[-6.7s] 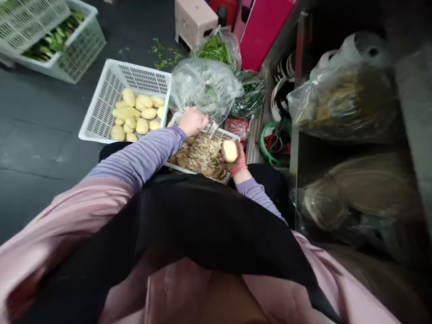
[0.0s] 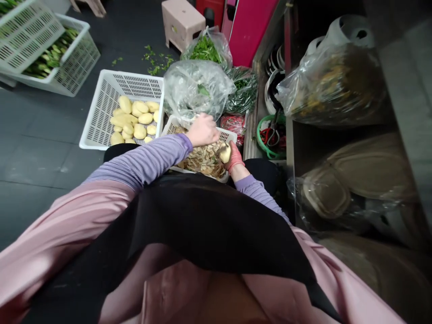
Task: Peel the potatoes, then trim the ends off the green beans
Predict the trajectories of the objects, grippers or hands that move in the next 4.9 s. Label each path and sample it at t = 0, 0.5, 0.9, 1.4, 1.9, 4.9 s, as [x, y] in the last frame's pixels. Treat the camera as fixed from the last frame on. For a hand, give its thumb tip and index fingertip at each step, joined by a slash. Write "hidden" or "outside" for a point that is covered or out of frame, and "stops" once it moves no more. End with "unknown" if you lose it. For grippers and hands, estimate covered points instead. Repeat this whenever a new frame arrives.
metal vegetable peeler: [219, 148] [205, 133] [222, 152] [209, 132] [212, 140] [129, 119]
left hand: [213, 129]/[204, 134] [205, 122]/[197, 129] [219, 137]/[212, 144] [210, 127]/[204, 133] [208, 129]/[202, 136] [142, 108]/[135, 134]
right hand: [227, 137]/[224, 143] [226, 131]/[221, 141] [225, 137]/[222, 144] [225, 135]/[222, 140] [229, 130]/[221, 139] [212, 155]/[216, 154]

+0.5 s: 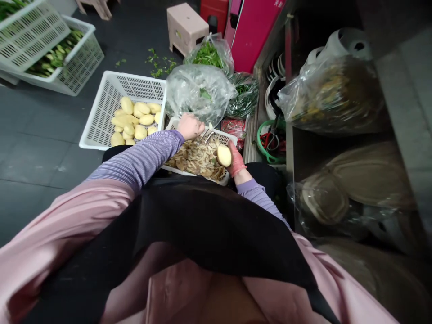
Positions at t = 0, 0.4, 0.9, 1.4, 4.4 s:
metal vegetable peeler: [207, 134] [224, 154] [211, 133] [214, 141] [132, 119]
left hand: [207, 123]/[198, 130] [221, 138]/[214, 145] [212, 128]/[205, 134] [210, 130]/[204, 137] [145, 108]/[138, 134]
right hand: [228, 132]/[223, 142] [227, 139]/[223, 145] [226, 136]/[223, 142] [231, 131]/[222, 141] [213, 156]/[217, 155]

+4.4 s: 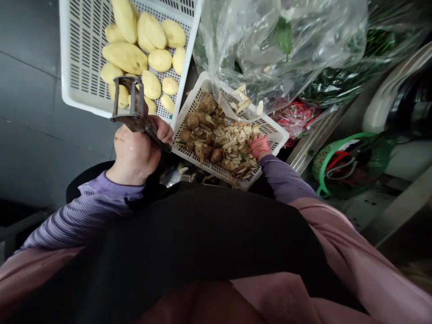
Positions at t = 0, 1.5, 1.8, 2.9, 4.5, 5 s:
metal vegetable peeler: [132, 106] [243, 164] [250, 150] [264, 152] hidden [268, 139]
large oval potato: hidden [253, 178] [259, 167] [272, 169] [255, 166] [262, 169]
left hand: [160, 87]/[144, 130] [246, 141]/[231, 146] [252, 128]/[238, 135] [263, 122]/[247, 132] unknown
right hand: [238, 139]/[245, 141] [237, 187]/[246, 164] [239, 176]/[258, 155] [247, 183]/[273, 150] [279, 150]/[265, 147] [286, 154]/[271, 149]

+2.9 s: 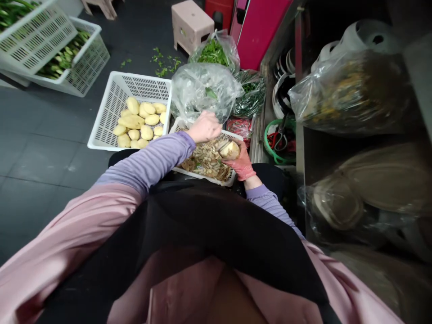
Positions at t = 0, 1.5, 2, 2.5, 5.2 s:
metal vegetable peeler: [223, 145] hidden [220, 135] [222, 143] hidden
large oval potato: [230, 150] [226, 161] [228, 157] [234, 155] [230, 157]
right hand: [215, 161]/[228, 142] [232, 141]/[228, 147] [233, 138]/[228, 143] [240, 138]/[231, 144] [235, 137]/[231, 144]

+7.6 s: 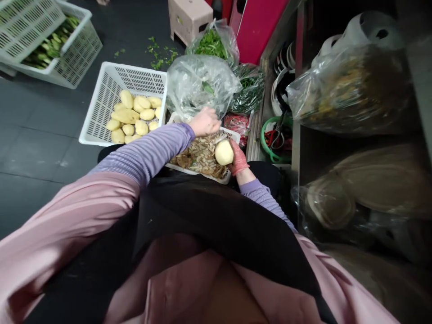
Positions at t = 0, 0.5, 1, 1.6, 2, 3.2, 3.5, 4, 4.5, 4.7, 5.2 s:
metal vegetable peeler: [219, 135] [226, 151] [212, 136] [206, 133] [224, 152] [210, 132] [209, 131] [219, 145] [221, 142] [204, 129] [208, 129]
left hand: [214, 123]/[205, 128] [222, 133]/[214, 141] [220, 126]/[209, 133] [209, 121]/[200, 129] [226, 135]/[217, 142] [215, 123]/[206, 131] [213, 117]/[204, 128] [222, 133]/[210, 138] [216, 123]/[206, 130] [203, 116]/[197, 127] [212, 120]/[203, 129]
right hand: [227, 135]/[225, 141] [233, 140]/[228, 142] [231, 133]/[225, 141] [238, 131]/[225, 143] [231, 142]/[224, 143] [227, 134]/[222, 142] [231, 131]/[222, 140] [228, 139]/[225, 143] [229, 133]/[225, 139] [233, 131]/[225, 140] [229, 134]/[226, 140]

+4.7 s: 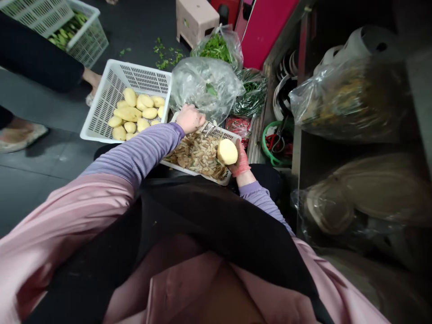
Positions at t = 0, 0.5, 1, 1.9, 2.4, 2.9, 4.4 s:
metal vegetable peeler: [207, 129] [211, 129] [214, 129] [208, 129] [170, 121] [122, 110] [194, 136]
large oval potato: [227, 151] [227, 151] [227, 150] [227, 151] [232, 156] hidden [149, 139]
left hand: [206, 116]/[200, 126] [214, 120]/[205, 128] [218, 117]/[208, 125] [209, 119]/[203, 129] unknown
right hand: [236, 131]/[227, 140] [231, 134]/[229, 140] [229, 137]/[228, 139] [230, 137]/[229, 139] [235, 144]/[233, 147] unknown

